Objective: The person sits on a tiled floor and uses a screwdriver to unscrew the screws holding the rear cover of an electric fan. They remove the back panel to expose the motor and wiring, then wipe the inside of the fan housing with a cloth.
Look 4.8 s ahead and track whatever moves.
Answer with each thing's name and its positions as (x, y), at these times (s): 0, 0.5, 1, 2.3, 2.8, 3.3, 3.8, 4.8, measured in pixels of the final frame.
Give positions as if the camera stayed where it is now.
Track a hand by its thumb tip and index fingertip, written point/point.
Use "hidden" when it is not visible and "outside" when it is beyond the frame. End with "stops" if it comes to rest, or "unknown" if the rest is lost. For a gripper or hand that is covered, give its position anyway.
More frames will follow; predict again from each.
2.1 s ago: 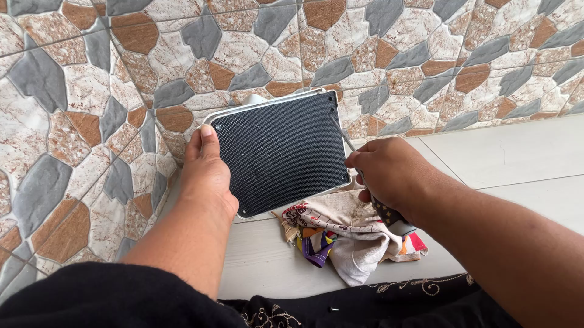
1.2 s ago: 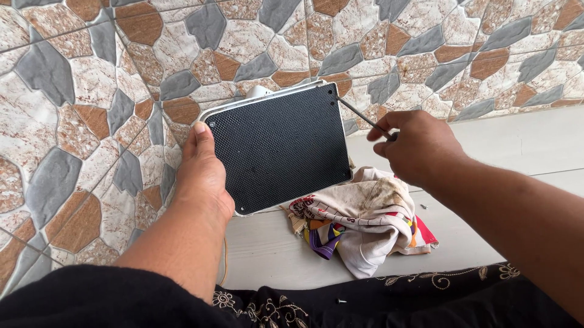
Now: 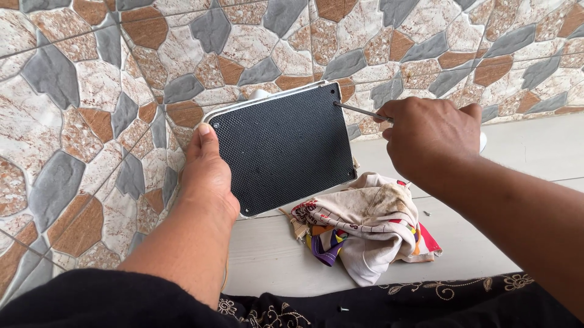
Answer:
white electric table fan: (272, 133) (274, 135) (269, 138) (274, 146) (278, 149) (281, 149) stops
black textured cover panel: (284, 148) (286, 151) (281, 153) (288, 163) (292, 164) (297, 164) (301, 164) (303, 163)
metal screwdriver shaft: (361, 111) (367, 108) (362, 108) (360, 123) (367, 131) (371, 129) (378, 131) (377, 132)
black and white star-patterned screwdriver handle: (480, 140) (491, 112) (486, 105) (464, 127) (473, 136) (482, 145) (491, 151) (462, 199)
small silver screw: (216, 125) (219, 125) (213, 130) (221, 136) (228, 136) (233, 133) (238, 132) (241, 131)
left hand: (205, 127)/(203, 127) (210, 125)/(207, 128) (203, 130)/(208, 125) (210, 135)/(208, 133) (215, 135)/(212, 133) (220, 131)/(215, 129) (226, 126)/(219, 124) (230, 130)/(223, 125)
right hand: (391, 133)/(381, 123) (384, 119)/(390, 118) (391, 104)/(389, 120) (370, 118)/(384, 143) (377, 129)/(389, 153) (386, 128)/(394, 151) (391, 129)/(400, 152) (401, 139)/(391, 143)

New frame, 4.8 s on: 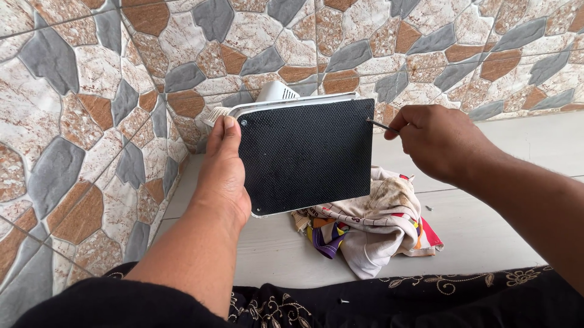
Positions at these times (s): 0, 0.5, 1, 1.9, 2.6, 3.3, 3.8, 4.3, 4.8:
white electric table fan: (288, 140) (288, 141) (281, 140) (298, 156) (294, 164) (296, 158) stops
black textured cover panel: (307, 156) (310, 156) (320, 166) (363, 167) (362, 190) (363, 167) (374, 177) (381, 192) (381, 188)
metal screwdriver shaft: (382, 126) (378, 126) (385, 134) (422, 127) (410, 160) (414, 129) (431, 149) (436, 158) (435, 155)
black and white star-patterned screwdriver handle: (467, 193) (449, 221) (445, 234) hidden (464, 255) hidden hidden (502, 273) (508, 269)
small silver screw: (244, 122) (246, 122) (254, 149) (306, 196) hidden hidden hidden hidden hidden
left hand: (232, 120)/(226, 115) (235, 119)/(228, 115) (244, 146)/(234, 139) (295, 181)/(272, 158) (323, 212)/(303, 182) (328, 187)/(309, 161) (325, 214)/(307, 172) (335, 229)/(297, 198) (334, 212)/(300, 188)
right hand: (407, 133)/(396, 138) (369, 130)/(372, 144) (373, 144)/(375, 146) (412, 133)/(418, 128) (393, 170)/(402, 150) (363, 146)/(405, 124) (377, 150)/(420, 134) (392, 161)/(429, 163) (409, 149)/(455, 148)

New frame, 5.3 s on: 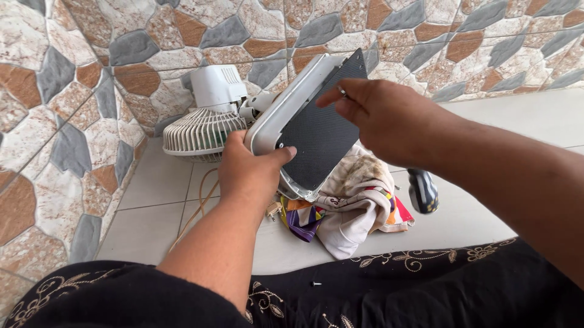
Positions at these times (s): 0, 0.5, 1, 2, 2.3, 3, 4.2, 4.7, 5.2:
black textured cover panel: (324, 128) (328, 106) (326, 102) (317, 102) (317, 110) (314, 109) (315, 109) (314, 110) (320, 115)
metal screwdriver shaft: (344, 93) (311, 131) (301, 130) (299, 132) (302, 138) (301, 131) (302, 134) (300, 136) (321, 122)
black and white star-patterned screwdriver handle: (422, 191) (421, 240) stops
small silver screw: (280, 145) (284, 133) (282, 124) (279, 130) (281, 134) (281, 129) (284, 130) (284, 133) (286, 135)
left hand: (293, 153)/(259, 139) (296, 142)/(260, 130) (295, 132)/(259, 123) (292, 138)/(257, 125) (294, 144)/(259, 129) (293, 139)/(257, 124) (295, 141)/(260, 125) stops
right hand: (353, 113)/(345, 118) (330, 148)/(305, 137) (309, 138)/(306, 138) (318, 136)/(320, 137) (316, 133)/(317, 150) (319, 133)/(326, 137) (317, 145)/(321, 139) (313, 139)/(317, 141) (305, 143)/(313, 147)

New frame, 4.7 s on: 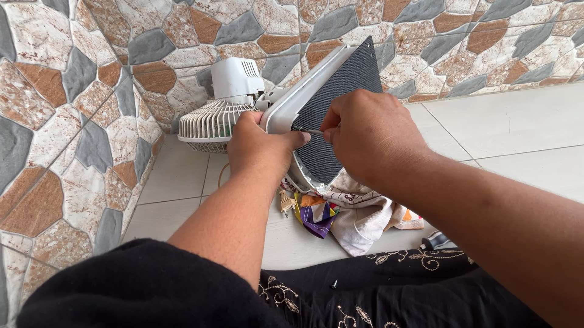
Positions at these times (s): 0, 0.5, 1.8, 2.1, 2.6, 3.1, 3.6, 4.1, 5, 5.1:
white electric table fan: (269, 106) (270, 106) (266, 108) (259, 118) (253, 121) (252, 127) (257, 143) (254, 144) (248, 160) (248, 160)
black textured cover panel: (328, 105) (335, 109) (331, 118) (317, 135) (307, 144) (298, 155) (322, 161) (334, 156) (373, 160) (386, 159)
metal screwdriver shaft: (315, 131) (336, 116) (343, 136) (359, 136) (382, 137) (372, 137) (399, 142) (419, 152) (453, 121) (468, 123)
left hand: (309, 139)/(272, 122) (309, 140)/(272, 123) (300, 143)/(266, 127) (272, 159)/(243, 139) (257, 171)/(232, 147) (244, 187)/(226, 154) (271, 224)/(255, 185) (284, 196)/(269, 151) (312, 142)/(309, 134) (329, 140)/(322, 131)
right hand: (328, 134)/(332, 136) (320, 138)/(328, 143) (331, 122)/(326, 118) (363, 127)/(375, 129) (352, 130)/(361, 119) (349, 119)/(351, 130) (374, 122)/(372, 134) (395, 127)/(391, 140) (424, 126)/(429, 144) (440, 127)/(443, 145)

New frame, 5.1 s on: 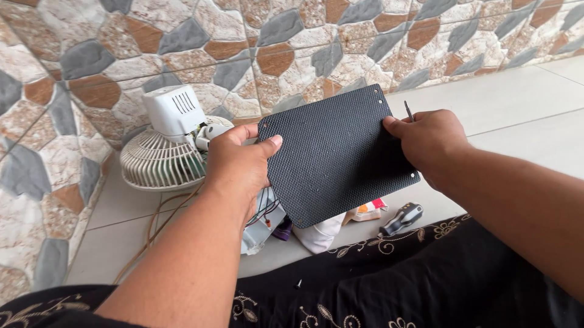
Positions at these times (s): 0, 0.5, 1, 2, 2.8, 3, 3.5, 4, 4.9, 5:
black textured cover panel: (336, 155) (412, 140) (453, 165) (436, 194) (443, 178) stops
metal screwdriver shaft: (410, 114) (484, 113) (520, 150) (504, 174) (437, 173) (418, 179) (401, 192) hidden hidden hidden
left hand: (279, 141)/(274, 133) (359, 121)/(342, 109) (396, 157)/(380, 139) (377, 184)/(380, 185) (385, 167)/(379, 159) (386, 172)/(382, 168) (385, 187)/(385, 192) (382, 191)/(383, 198) (377, 180)/(381, 193) (375, 178)/(383, 189)
right hand: (385, 119)/(391, 137) (458, 115)/(471, 135) (495, 151)/(514, 172) (473, 186)/(501, 201) (430, 167)/(419, 170) (414, 175)/(403, 173) (395, 191)/(390, 190) (393, 205)/(393, 207) (382, 191)/(387, 185) (383, 192)/(385, 187)

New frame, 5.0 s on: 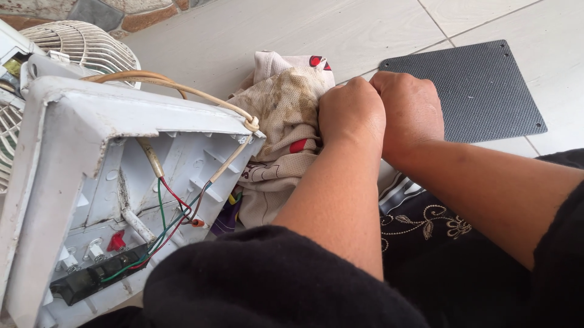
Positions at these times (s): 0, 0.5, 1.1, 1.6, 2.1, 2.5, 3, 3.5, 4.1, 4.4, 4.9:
white electric table fan: (109, 155) (109, 155) (109, 155) (109, 155) (113, 141) (140, 109) (113, 131) (75, 131) outside outside outside
stained multicolored cloth: (281, 132) (281, 132) (281, 132) (289, 135) (287, 125) (288, 132) (309, 148) (276, 143) (263, 97) (236, 79) (216, 70)
left hand: (357, 90)/(368, 102) (358, 107)/(343, 99) (349, 103)/(346, 76) (233, 165)/(240, 149) (186, 190)/(185, 190) (190, 175)/(191, 178) (177, 199)/(121, 195) (143, 201)/(100, 193) (25, 110)/outside outside outside
right hand: (367, 113)/(370, 104) (367, 117)/(366, 110) (352, 101)/(359, 81) (289, 195)/(267, 139) (287, 150)/(289, 137) (285, 122)/(290, 104) (292, 210)/(257, 161) (257, 136)/(263, 122) outside outside outside

